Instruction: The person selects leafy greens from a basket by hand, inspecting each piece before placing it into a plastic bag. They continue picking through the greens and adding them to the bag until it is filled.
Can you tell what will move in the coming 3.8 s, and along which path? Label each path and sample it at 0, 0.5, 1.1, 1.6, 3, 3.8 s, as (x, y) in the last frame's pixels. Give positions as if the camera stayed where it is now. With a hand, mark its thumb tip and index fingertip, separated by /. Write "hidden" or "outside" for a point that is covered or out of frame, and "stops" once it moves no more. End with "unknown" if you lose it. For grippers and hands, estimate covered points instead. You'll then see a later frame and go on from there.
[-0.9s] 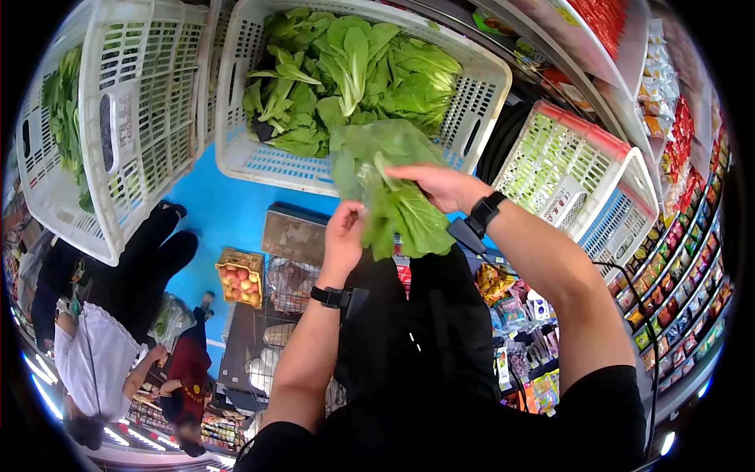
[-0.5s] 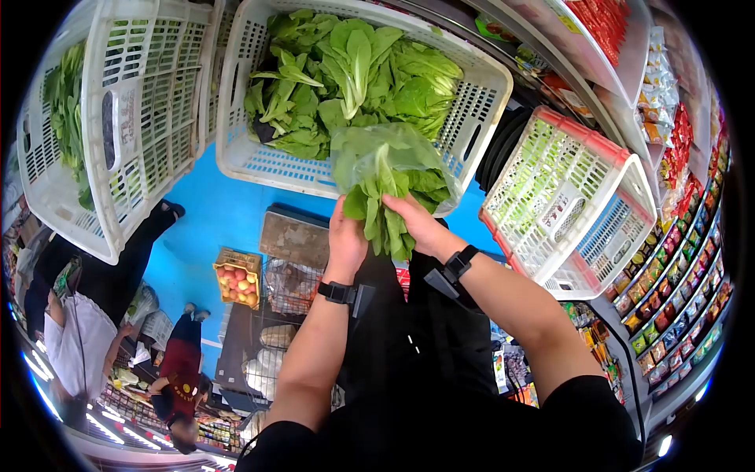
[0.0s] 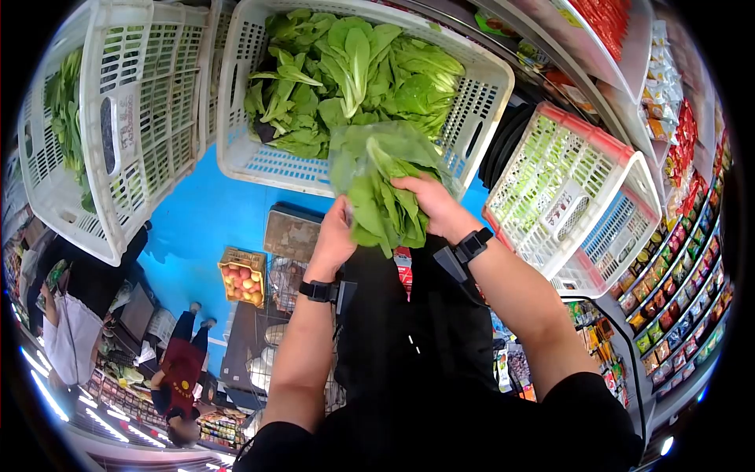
bunch of bok choy: (387, 201) (380, 196) (387, 194) (382, 180) (374, 179) (381, 182)
left hand: (373, 214)/(362, 211) (356, 190)/(357, 191) (345, 179)/(345, 183) (352, 193)/(346, 190) (350, 186)/(332, 169) (329, 181)/(322, 170)
right hand: (395, 176)/(384, 172) (383, 154)/(379, 154) (392, 195)/(404, 160) (387, 169)/(381, 160) (395, 166)/(399, 145) (435, 191)/(451, 177)

